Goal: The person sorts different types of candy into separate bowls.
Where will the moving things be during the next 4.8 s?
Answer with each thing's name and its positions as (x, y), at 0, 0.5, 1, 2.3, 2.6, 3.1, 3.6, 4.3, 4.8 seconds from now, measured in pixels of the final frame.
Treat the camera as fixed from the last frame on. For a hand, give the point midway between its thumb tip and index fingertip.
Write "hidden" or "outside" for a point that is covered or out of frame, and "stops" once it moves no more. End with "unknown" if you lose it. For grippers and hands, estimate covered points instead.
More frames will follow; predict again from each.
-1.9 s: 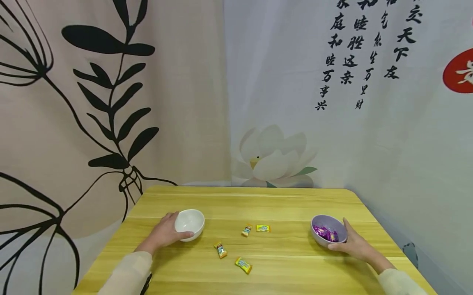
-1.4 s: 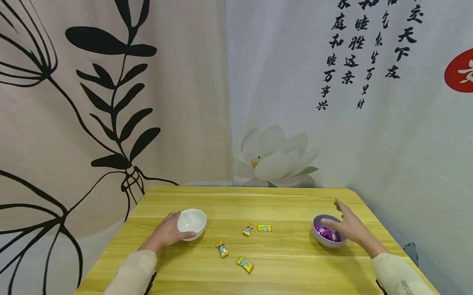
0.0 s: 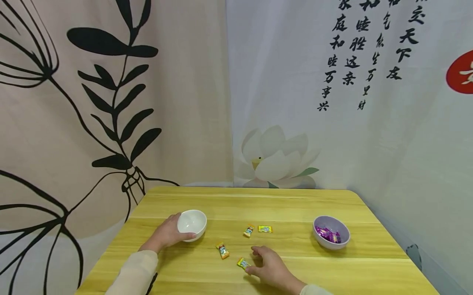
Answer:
yellow wrapped candy: (244, 265) (245, 265) (244, 258) (203, 218) (199, 217) (189, 230) stops
right hand: (244, 258) (240, 268) (241, 259) (201, 219) (195, 218) (199, 217) (210, 223) (217, 249) (219, 251)

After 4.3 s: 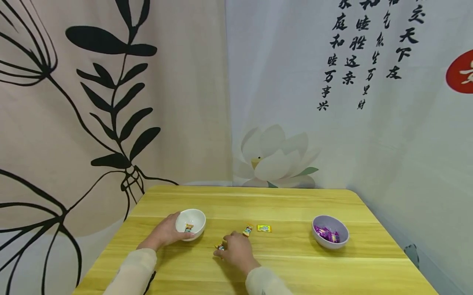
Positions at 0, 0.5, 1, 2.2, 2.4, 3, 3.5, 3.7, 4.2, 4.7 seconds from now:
orange-yellow wrapped candy: (221, 248) (220, 249) (223, 245) (222, 221) (215, 219) (193, 221) (192, 228) stops
right hand: (216, 248) (218, 250) (220, 246) (216, 223) (210, 220) (190, 222) (195, 218) (202, 217) (227, 212) (255, 217)

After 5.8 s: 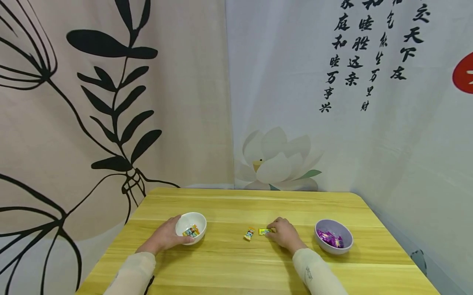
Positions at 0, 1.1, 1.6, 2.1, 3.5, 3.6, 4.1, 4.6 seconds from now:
yellow wrapped candy: (265, 232) (264, 229) (254, 221) (230, 217) (188, 230) stops
right hand: (262, 232) (261, 230) (251, 222) (227, 219) (211, 218) (216, 217) (236, 224) (247, 230)

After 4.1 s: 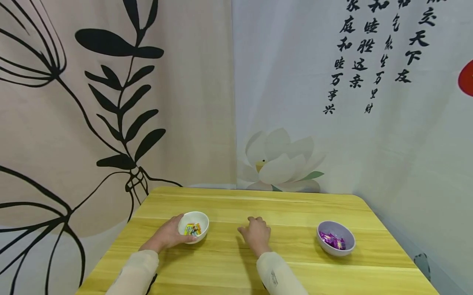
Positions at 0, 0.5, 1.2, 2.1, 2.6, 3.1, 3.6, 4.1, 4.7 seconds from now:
orange-yellow wrapped candy: (253, 232) (254, 231) (254, 230) (249, 228) (239, 222) (218, 217) (200, 224) (196, 229) hidden
left hand: (185, 225) (185, 226) (185, 226) (185, 226) (185, 226) (186, 226) (186, 226) (187, 226) (214, 207)
right hand: (239, 224) (249, 230) (251, 234) (246, 228) (234, 223) (214, 218) (196, 220) (211, 218) (255, 217)

